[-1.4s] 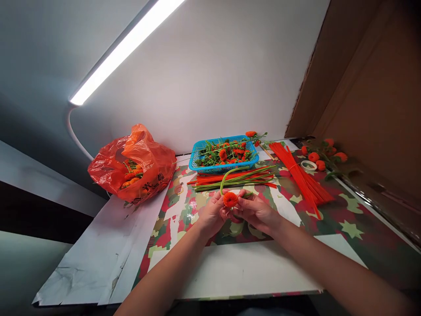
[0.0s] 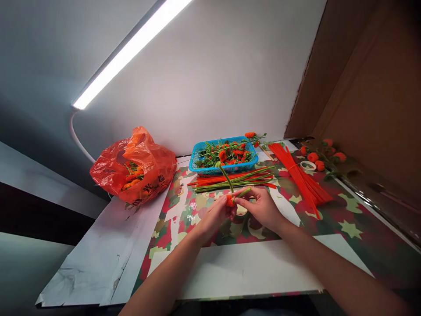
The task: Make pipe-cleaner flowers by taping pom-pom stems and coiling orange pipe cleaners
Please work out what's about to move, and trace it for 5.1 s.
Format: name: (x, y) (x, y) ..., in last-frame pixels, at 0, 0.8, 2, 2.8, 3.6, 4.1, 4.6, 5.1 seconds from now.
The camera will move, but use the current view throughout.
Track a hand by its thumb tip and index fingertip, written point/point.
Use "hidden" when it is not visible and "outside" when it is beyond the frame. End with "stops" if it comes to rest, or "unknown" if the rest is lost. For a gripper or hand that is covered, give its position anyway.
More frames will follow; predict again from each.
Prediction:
left hand: (229, 196)/(237, 206) (236, 203)/(236, 190) (235, 199)/(234, 200) (237, 202)/(239, 206) (235, 203)/(239, 193) (231, 198)/(234, 194) (230, 194)/(235, 192) (231, 198)/(232, 183)
right hand: (235, 198)/(232, 196) (235, 200)/(231, 198) (234, 199)/(237, 196) (237, 202)/(233, 204) (233, 199)/(237, 198) (240, 195)/(237, 188) (238, 198)/(234, 198) (237, 198)/(233, 195)

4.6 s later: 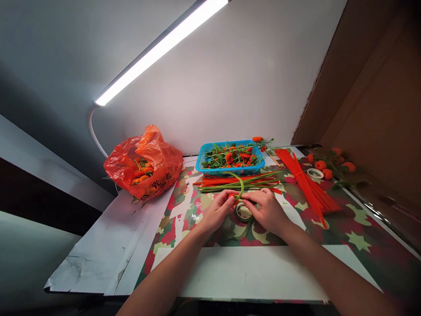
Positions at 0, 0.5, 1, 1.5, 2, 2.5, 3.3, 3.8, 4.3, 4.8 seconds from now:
left hand: (236, 196)/(240, 194) (237, 200)/(238, 185) (240, 206)/(244, 190) (240, 206)/(245, 190) (240, 207)/(245, 191) (240, 205)/(243, 205) (244, 206)/(243, 205) (242, 204)/(242, 209) (239, 205)/(240, 208) (241, 205)/(241, 196)
right hand: (243, 200)/(240, 200) (243, 200)/(238, 197) (243, 201)/(243, 206) (242, 201)/(242, 205) (242, 201)/(248, 212) (243, 205)/(244, 214) (243, 205)/(247, 215) (241, 206)/(244, 214) (242, 208)/(242, 217) (243, 202)/(247, 211)

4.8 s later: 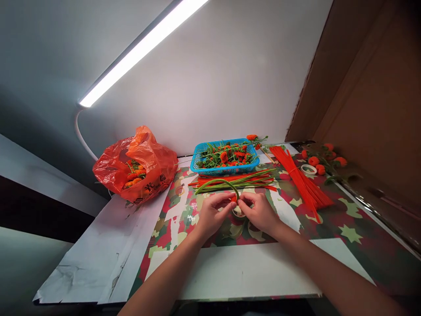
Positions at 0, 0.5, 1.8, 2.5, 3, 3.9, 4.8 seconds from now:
left hand: (236, 204)/(236, 196) (236, 210)/(243, 204) (234, 202)/(234, 198) (235, 202)/(235, 206) (235, 202)/(234, 207) (233, 201)/(237, 202) (230, 201)/(230, 201)
right hand: (239, 201)/(242, 210) (237, 201)/(241, 209) (239, 192)/(239, 194) (233, 206)/(232, 208) (232, 206)/(232, 202) (236, 205)/(228, 207) (232, 201)/(233, 204)

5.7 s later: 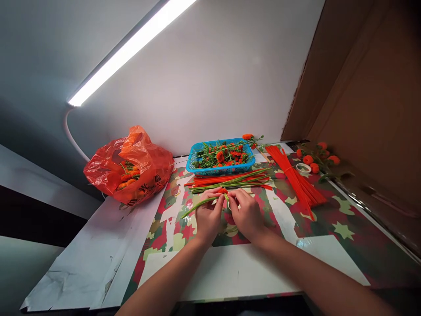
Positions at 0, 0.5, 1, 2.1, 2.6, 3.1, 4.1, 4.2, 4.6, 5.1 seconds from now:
orange pipe-cleaner flower with green stem: (223, 195) (224, 194) (227, 208) (229, 204) (225, 203) (224, 198) (227, 200) (228, 201) (222, 194) (225, 198)
left hand: (225, 195)/(223, 196) (225, 194)/(223, 195) (230, 200)/(228, 204) (228, 200)/(231, 202) (229, 200)/(231, 200) (225, 197)/(229, 197) (223, 203)/(229, 200) (224, 204)/(231, 202) (222, 193)/(222, 191) (224, 198)/(229, 195)
right hand: (230, 196)/(227, 201) (226, 199)/(228, 206) (228, 200)/(222, 196) (228, 210)/(225, 211) (229, 205)/(228, 211) (230, 205)/(231, 206) (226, 198)/(229, 204) (227, 202)/(230, 206) (230, 201)/(225, 198) (225, 199)/(228, 202)

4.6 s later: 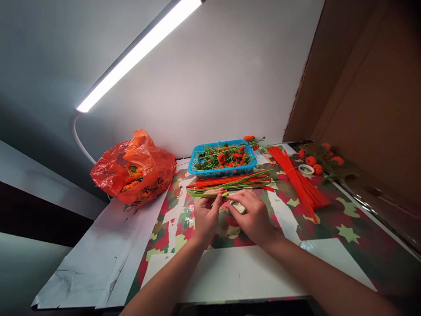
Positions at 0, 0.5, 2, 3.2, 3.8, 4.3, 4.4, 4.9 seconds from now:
orange pipe-cleaner flower with green stem: (223, 196) (226, 200) (229, 197) (227, 205) (226, 208) (228, 207) (228, 206) (227, 198)
left hand: (223, 194)/(223, 193) (225, 200)/(229, 197) (227, 199)/(226, 200) (228, 198)/(229, 203) (229, 200)/(231, 205) (232, 202)/(230, 207) (232, 203)/(230, 207) (227, 199)/(225, 199)
right hand: (231, 203)/(226, 200) (226, 201)/(228, 203) (235, 202)/(235, 206) (230, 206)/(229, 206) (232, 208)/(222, 209) (236, 207)/(229, 210) (236, 207)/(229, 211) (237, 202)/(231, 203)

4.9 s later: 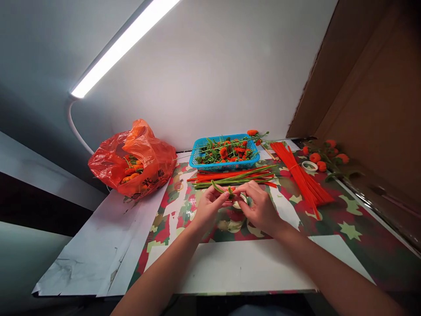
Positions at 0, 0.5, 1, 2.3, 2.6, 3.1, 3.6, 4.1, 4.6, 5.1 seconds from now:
right hand: (240, 197)/(234, 198) (234, 192)/(241, 191) (234, 195)/(232, 191) (234, 195)/(232, 193) (233, 195)/(233, 196) (233, 194)/(232, 198) (233, 194)/(233, 198) (242, 183)/(236, 181) (236, 191)/(238, 199) (236, 190)/(234, 190)

